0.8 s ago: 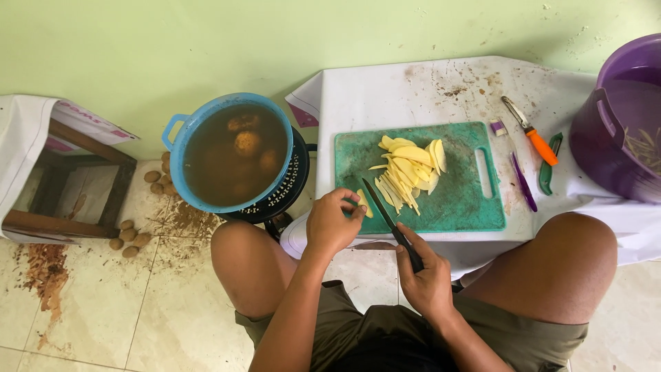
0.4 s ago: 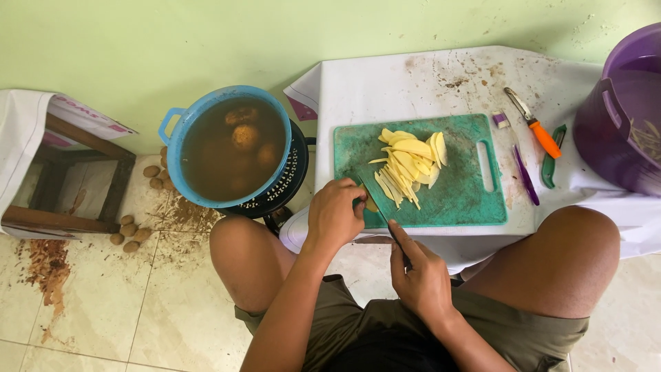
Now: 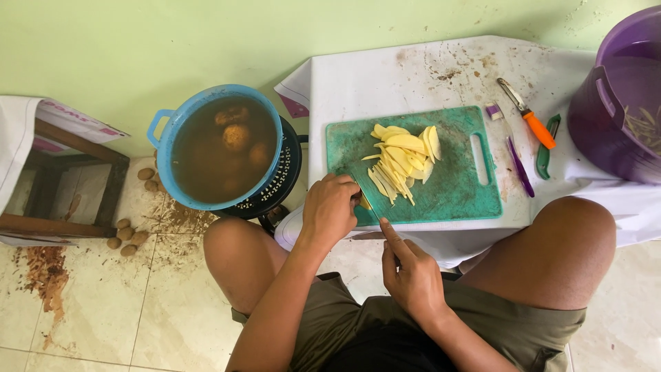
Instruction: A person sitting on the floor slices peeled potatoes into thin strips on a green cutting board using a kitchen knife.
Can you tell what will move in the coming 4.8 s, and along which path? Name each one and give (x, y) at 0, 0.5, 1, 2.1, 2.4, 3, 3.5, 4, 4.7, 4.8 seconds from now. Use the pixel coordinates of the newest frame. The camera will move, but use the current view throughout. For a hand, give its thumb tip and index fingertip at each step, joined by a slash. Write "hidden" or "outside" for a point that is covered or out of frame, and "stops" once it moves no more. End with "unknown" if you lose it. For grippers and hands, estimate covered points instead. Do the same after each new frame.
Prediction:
right hand: (391, 250)/(384, 221) (388, 242)/(381, 214) (389, 237)/(377, 209) (384, 243)/(377, 212) (390, 247)/(384, 216) (383, 246)/(377, 215) (382, 244)/(374, 215) (388, 247)/(383, 216) (381, 248)/(376, 215) (379, 246)/(375, 212)

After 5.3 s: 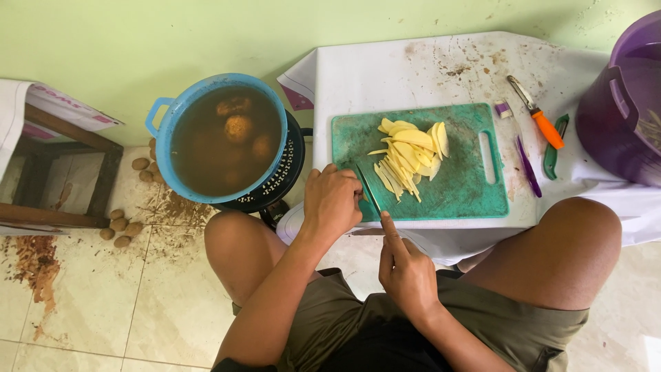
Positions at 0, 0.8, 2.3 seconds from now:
black-handled kitchen knife: (379, 210) (382, 206) (399, 206)
left hand: (349, 194)/(354, 198) (350, 196)/(354, 200) (373, 204)/(378, 185)
right hand: (390, 245)/(386, 212) (391, 239)/(389, 207) (414, 234)/(401, 209)

